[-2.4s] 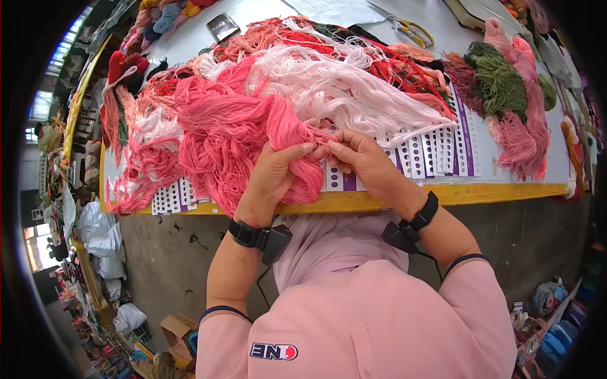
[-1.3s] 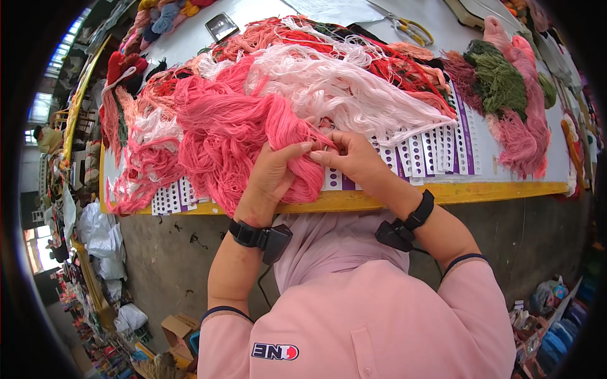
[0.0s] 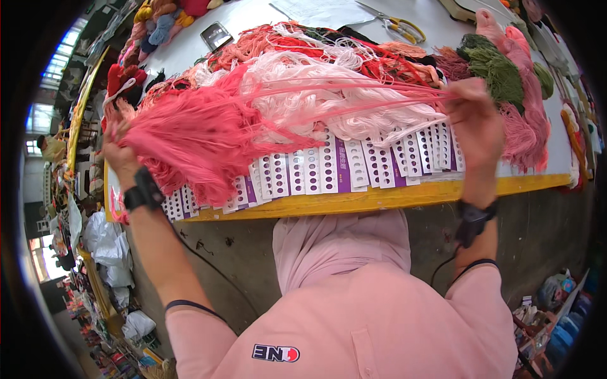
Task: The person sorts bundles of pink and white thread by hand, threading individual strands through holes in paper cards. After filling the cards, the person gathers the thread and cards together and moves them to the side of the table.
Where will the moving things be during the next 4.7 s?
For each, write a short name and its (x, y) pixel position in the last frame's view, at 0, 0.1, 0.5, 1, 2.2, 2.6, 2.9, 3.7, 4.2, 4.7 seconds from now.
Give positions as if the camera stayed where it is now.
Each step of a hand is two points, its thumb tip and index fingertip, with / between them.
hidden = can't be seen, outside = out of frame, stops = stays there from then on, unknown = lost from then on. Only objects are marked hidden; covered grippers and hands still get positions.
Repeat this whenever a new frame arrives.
bright pink thread bundle: (194, 135) (179, 133) (225, 97) (254, 115) (253, 117) (255, 117) (257, 116) (185, 120) (253, 114) (250, 117)
left hand: (109, 121)/(117, 112) (76, 138)/(79, 129) (265, 76)/(267, 82) (346, 146)/(339, 148) (322, 148)/(315, 147) (327, 142)/(325, 143) (332, 141)/(331, 141) (96, 76)/(97, 81) (304, 109)/(332, 110) (301, 119)/(320, 113)
right hand: (476, 90)/(477, 97) (532, 92)/(536, 102) (374, 125)/(377, 118) (356, 106)/(363, 99) (352, 138)/(353, 136) (350, 138)/(352, 135) (352, 151)/(355, 147) (346, 132)/(336, 135) (342, 128)/(341, 126) (334, 132)/(329, 137)

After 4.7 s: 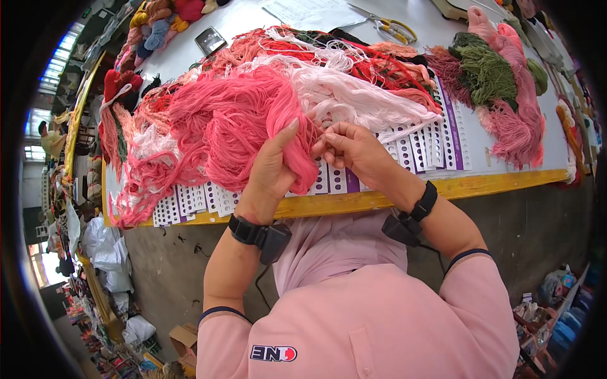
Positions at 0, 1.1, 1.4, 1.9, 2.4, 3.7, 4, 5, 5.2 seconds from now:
bright pink thread bundle: (245, 121) (245, 120) (243, 121) (245, 120) (245, 119) (246, 120) (243, 121) (202, 131) (240, 113)
left hand: (293, 122)/(312, 116) (302, 137)/(306, 118) (301, 136)/(305, 118) (302, 136)/(303, 120) (300, 131)/(305, 123) (308, 143)/(311, 130) (299, 141)/(303, 133) (93, 125)/(94, 123) (179, 67)/(169, 81)
right hand: (326, 134)/(321, 139) (326, 136)/(323, 140) (329, 134)/(324, 142) (310, 148)/(306, 140) (320, 141)/(316, 142) (326, 144)/(325, 146) (329, 140)/(324, 144) (550, 117)/(552, 114) (528, 104)/(518, 86)

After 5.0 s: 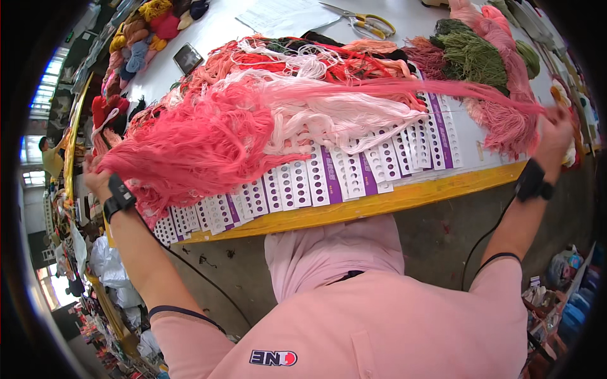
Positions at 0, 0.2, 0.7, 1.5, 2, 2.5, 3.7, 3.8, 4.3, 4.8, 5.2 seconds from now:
bright pink thread bundle: (194, 147) (223, 132) (240, 135) (242, 135) (241, 134) (245, 134) (236, 82) (248, 114) (255, 114) (252, 112) (256, 116)
left hand: (90, 152)/(91, 150) (160, 95)/(152, 110) (323, 155)/(323, 156) (327, 158)/(324, 146) (320, 154)/(316, 156) (306, 144)/(307, 140) (255, 40)/(276, 42) (305, 96)/(328, 99) (322, 125)/(329, 116) (331, 140)/(332, 124) (326, 134)/(327, 118)
right hand: (545, 104)/(548, 101) (519, 94)/(507, 75) (391, 97)/(395, 94) (335, 151)/(336, 146) (344, 149)/(345, 144) (343, 146)/(351, 156) (350, 133)/(335, 123) (343, 130)/(331, 124) (338, 138)/(339, 143) (344, 138)/(344, 145) (339, 139)/(337, 143)

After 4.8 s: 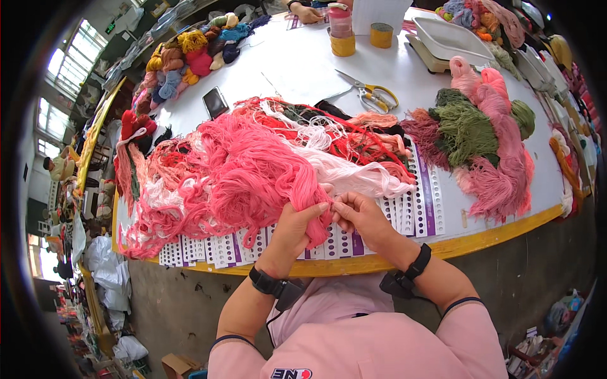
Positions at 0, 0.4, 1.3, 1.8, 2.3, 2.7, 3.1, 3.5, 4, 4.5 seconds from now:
bright pink thread bundle: (261, 172) (263, 177) (265, 177) (264, 178) (265, 177) (266, 176) (238, 172) (219, 179) (255, 187) (263, 194)
left hand: (325, 205)/(328, 190) (320, 200)/(324, 185) (318, 203)/(318, 189) (316, 203)/(318, 189) (319, 202)/(321, 191) (316, 203)/(321, 193) (182, 161)/(195, 145) (122, 150)/(128, 139) (312, 190)/(325, 193) (314, 195)/(328, 189)
right hand: (336, 204)/(336, 210) (331, 205)/(330, 208) (332, 211)/(330, 213) (338, 209)/(333, 213) (328, 213)/(328, 213) (339, 207)/(336, 208) (404, 184)/(394, 184) (581, 185)/(581, 186) (349, 205)/(351, 204) (325, 208)/(325, 210)

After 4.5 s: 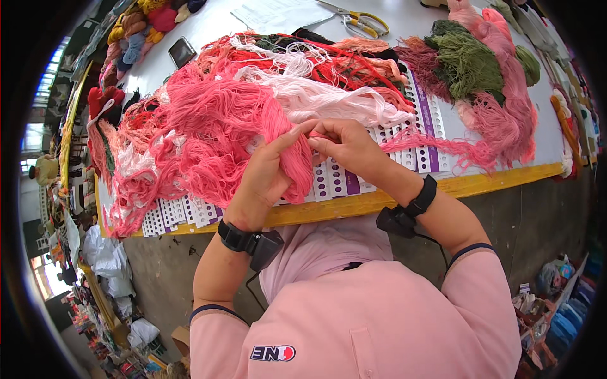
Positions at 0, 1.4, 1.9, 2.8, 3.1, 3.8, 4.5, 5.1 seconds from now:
bright pink thread bundle: (235, 135) (223, 129) (240, 131) (237, 130) (236, 130) (187, 129) (234, 126) (235, 124)
left hand: (297, 128)/(313, 121) (279, 126)/(286, 130) (326, 150)/(329, 145) (313, 145)/(313, 150) (307, 136)/(311, 137) (135, 100)/(139, 99) (286, 116)/(312, 114) (303, 139)/(307, 123)
right hand: (311, 143)/(311, 145) (465, 89)/(464, 84) (340, 140)/(343, 140) (340, 137)/(342, 138) (339, 150)/(344, 144) (344, 143)/(350, 151) (311, 136)/(312, 141) (329, 131)/(325, 141)

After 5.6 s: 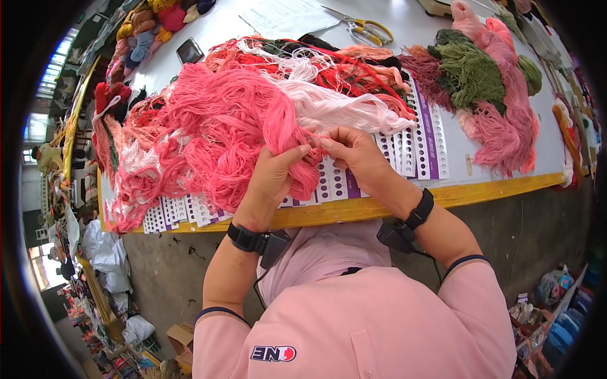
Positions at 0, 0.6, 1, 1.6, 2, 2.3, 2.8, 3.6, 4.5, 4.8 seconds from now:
bright pink thread bundle: (242, 127) (243, 128) (241, 128) (241, 128) (241, 127) (226, 126) (214, 126) (258, 127) stops
left hand: (307, 145)/(309, 128) (306, 146)/(307, 131) (305, 146)/(307, 133) (307, 152)/(309, 135) (313, 153)/(313, 137) (203, 121)/(211, 100) (181, 94)/(183, 102) (348, 162)/(344, 160) (330, 143)/(331, 142) (344, 148)/(344, 148)
right hand: (322, 141)/(321, 146) (317, 150)/(316, 153) (323, 147)/(320, 154) (326, 141)/(321, 149) (315, 143)/(314, 147) (358, 144)/(355, 147) (542, 138)/(540, 127) (360, 141)/(358, 139) (354, 147)/(359, 140) (355, 146)/(362, 149)

